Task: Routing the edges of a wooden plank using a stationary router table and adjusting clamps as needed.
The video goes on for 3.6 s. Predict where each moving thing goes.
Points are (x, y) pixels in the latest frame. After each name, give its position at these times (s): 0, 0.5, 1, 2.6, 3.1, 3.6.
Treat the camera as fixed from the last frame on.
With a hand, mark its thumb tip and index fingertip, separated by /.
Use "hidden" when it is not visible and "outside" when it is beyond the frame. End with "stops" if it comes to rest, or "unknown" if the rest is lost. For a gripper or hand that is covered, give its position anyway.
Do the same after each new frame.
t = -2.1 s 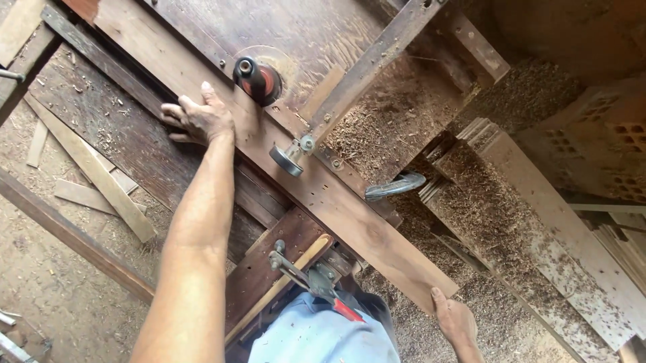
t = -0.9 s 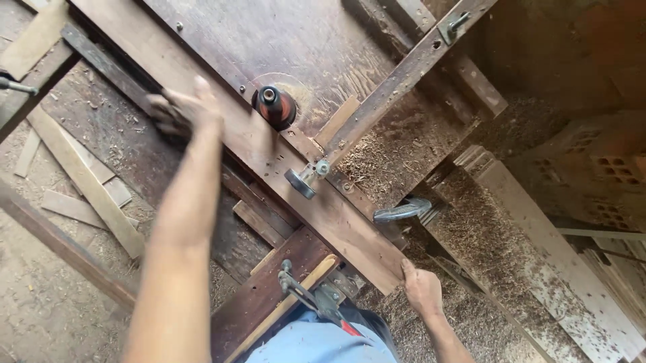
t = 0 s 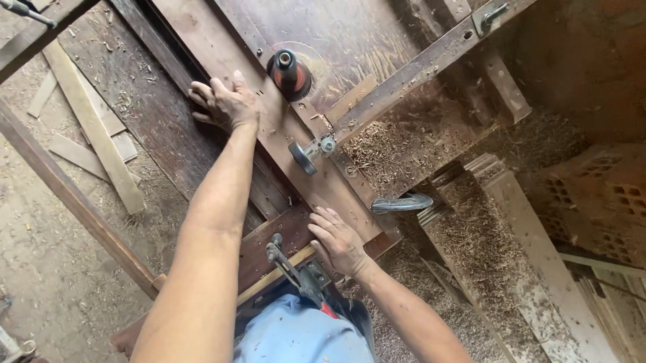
pinkish-brown wooden plank: (227, 66) (179, 36) outside outside outside outside
left hand: (237, 73)/(221, 84) (202, 36)/(199, 49) (256, 109)/(247, 114) (185, 12)/(177, 19) (126, 109)/(131, 100) (181, 280)/(174, 280)
right hand: (312, 242)/(310, 225) (275, 220)/(269, 196) (250, 198)/(253, 168) (184, 123)/(173, 80) (65, 7)/outside (150, 285)/(133, 260)

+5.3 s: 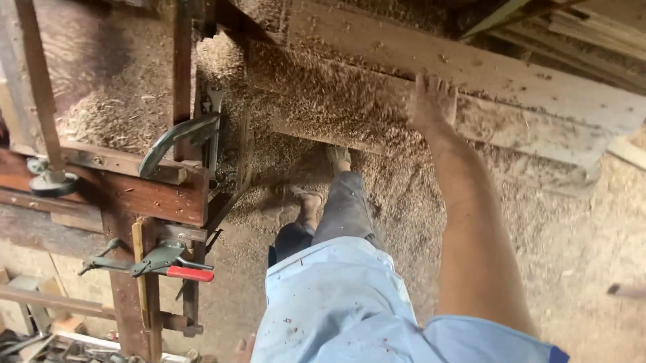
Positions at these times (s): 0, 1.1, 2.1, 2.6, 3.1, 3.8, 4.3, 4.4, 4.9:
yellowish wooden plank: (459, 69) (397, 192) (210, 311) outside outside outside outside outside outside
red-handled toggle clamp: (156, 262) (156, 262) (156, 262) (156, 262) (156, 262) (156, 262) (163, 260) (158, 264) (145, 278)
left hand: (255, 329)/(250, 335) (269, 287)/(262, 285) (154, 356)/(162, 323) outside outside outside outside (82, 353)/(105, 357) (96, 282)/(106, 297)
right hand: (413, 124)/(421, 72) (415, 191)/(408, 191) (260, 318)/(267, 311) outside/(199, 355) outside (95, 232)/(73, 218) (169, 291)/(167, 274) (162, 310)/(165, 288) (143, 320)/(161, 303)

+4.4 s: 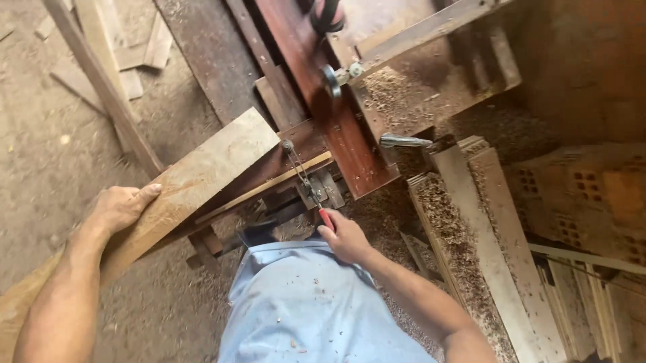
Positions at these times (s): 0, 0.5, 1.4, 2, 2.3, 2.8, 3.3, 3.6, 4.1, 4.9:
yellowish wooden plank: (116, 237) (161, 209) (177, 217) (166, 220) (163, 217) (169, 210) (158, 154) (155, 139) (142, 120) (143, 89)
red-handled toggle clamp: (310, 190) (308, 192) (312, 196) (313, 196) (314, 190) (272, 140) stops
reddish wooden sliding carriage: (257, 182) (257, 182) (257, 182) (257, 182) (257, 182) (257, 182) (161, 195) (164, 179) (158, 161) (157, 142)
left hand: (158, 186)/(145, 207) (257, 152)/(233, 167) (286, 199)/(275, 164) (282, 200)/(268, 167) (280, 200)/(265, 168) (281, 199)/(266, 165) (261, 159)/(250, 125) (254, 149)/(242, 117) (243, 128)/(234, 91) (236, 111)/(222, 79)
right hand: (324, 228)/(327, 213) (328, 225)/(333, 223) (307, 136)/(306, 121) (312, 232)/(324, 217) (308, 226)/(325, 226) (311, 168)/(314, 160) (274, 113)/(274, 82) (268, 101)/(269, 69) (255, 78)/(256, 43) (248, 61)/(247, 28)

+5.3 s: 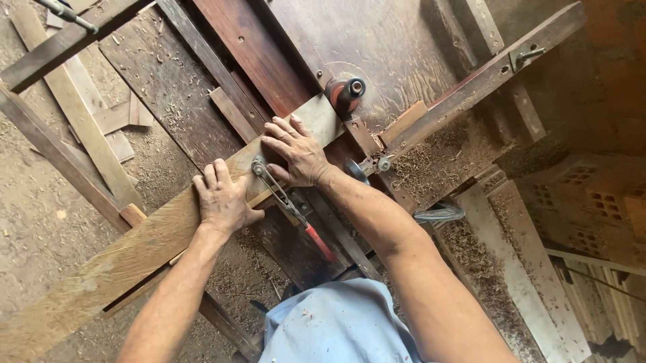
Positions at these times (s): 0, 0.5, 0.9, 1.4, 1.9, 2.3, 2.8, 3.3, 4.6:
yellowish wooden plank: (167, 232) (164, 220) (156, 217) (146, 208) (81, 172) (84, 169) (104, 192) (162, 246) outside
red-handled toggle clamp: (288, 207) (288, 207) (288, 207) (288, 207) (248, 133) (249, 125) (262, 153) (314, 223) (385, 304)
reddish wooden sliding carriage: (177, 262) (161, 262) (156, 256) (150, 246) (125, 192) (133, 185) (196, 168) (235, 223) (264, 310)
left hand: (261, 214)/(244, 182) (256, 208)/(243, 171) (251, 203)/(237, 167) (245, 194)/(230, 157) (211, 150)/(193, 101) (208, 145)/(191, 90) (184, 129)/(154, 131) (148, 236)/(133, 244) outside
right hand: (268, 167)/(264, 136) (264, 161)/(261, 130) (259, 155)/(257, 124) (252, 144)/(250, 113) (246, 144)/(256, 145) (242, 141)/(256, 155) (265, 173)/(269, 196) (334, 260)/(340, 271) outside

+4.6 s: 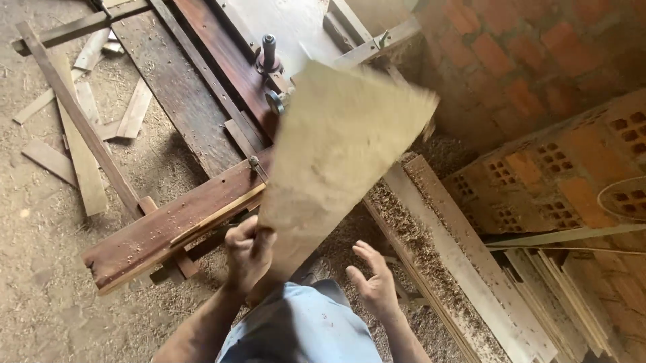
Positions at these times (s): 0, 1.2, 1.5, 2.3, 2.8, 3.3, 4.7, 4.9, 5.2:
yellowish wooden plank: (308, 187) (358, 211) (347, 207) (328, 182) (318, 181) (309, 168) (283, 129) (277, 121) (286, 123)
left hand: (276, 226)/(268, 241) (315, 166)/(313, 175) (266, 113)/(252, 116) (266, 90)/(251, 108) (260, 87)/(242, 104) (259, 89)/(235, 101) (226, 37)/(217, 54) (219, 34)/(196, 44) (232, 48)/(209, 59)
right hand: (351, 268)/(355, 250) (390, 244)/(392, 256) (386, 239)/(389, 255) (399, 262)/(413, 281) (391, 262)/(403, 280) (388, 248)/(395, 265) (355, 199)/(367, 218) (347, 191)/(359, 209) (352, 179)/(358, 192)

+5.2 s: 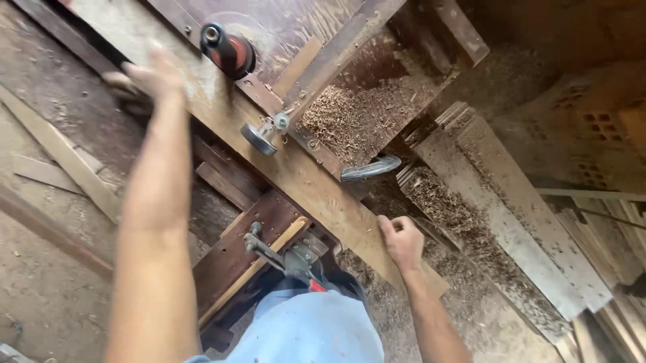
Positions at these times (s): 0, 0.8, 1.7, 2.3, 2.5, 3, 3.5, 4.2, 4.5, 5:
yellowish wooden plank: (273, 156) (250, 144) (185, 84) (172, 78) (157, 65) (128, 40) (89, 17) outside outside outside
left hand: (145, 44)/(120, 69) (195, 87)/(177, 108) outside/(70, 21) (193, 89)/(163, 110) (214, 108)/(199, 127) (175, 73)/(158, 86) (135, 37)/(120, 47) (147, 62)/(145, 72) (133, 48)/(122, 50) (101, 19)/(92, 22)
right hand: (380, 221)/(389, 228) (411, 270)/(418, 295) (353, 222)/(362, 252) (320, 218)/(335, 229) (285, 235)/(289, 216) (253, 209)/(246, 189) (211, 194)/(199, 152) (164, 161)/(161, 112) (147, 151)/(138, 100) (122, 131)/(108, 77)

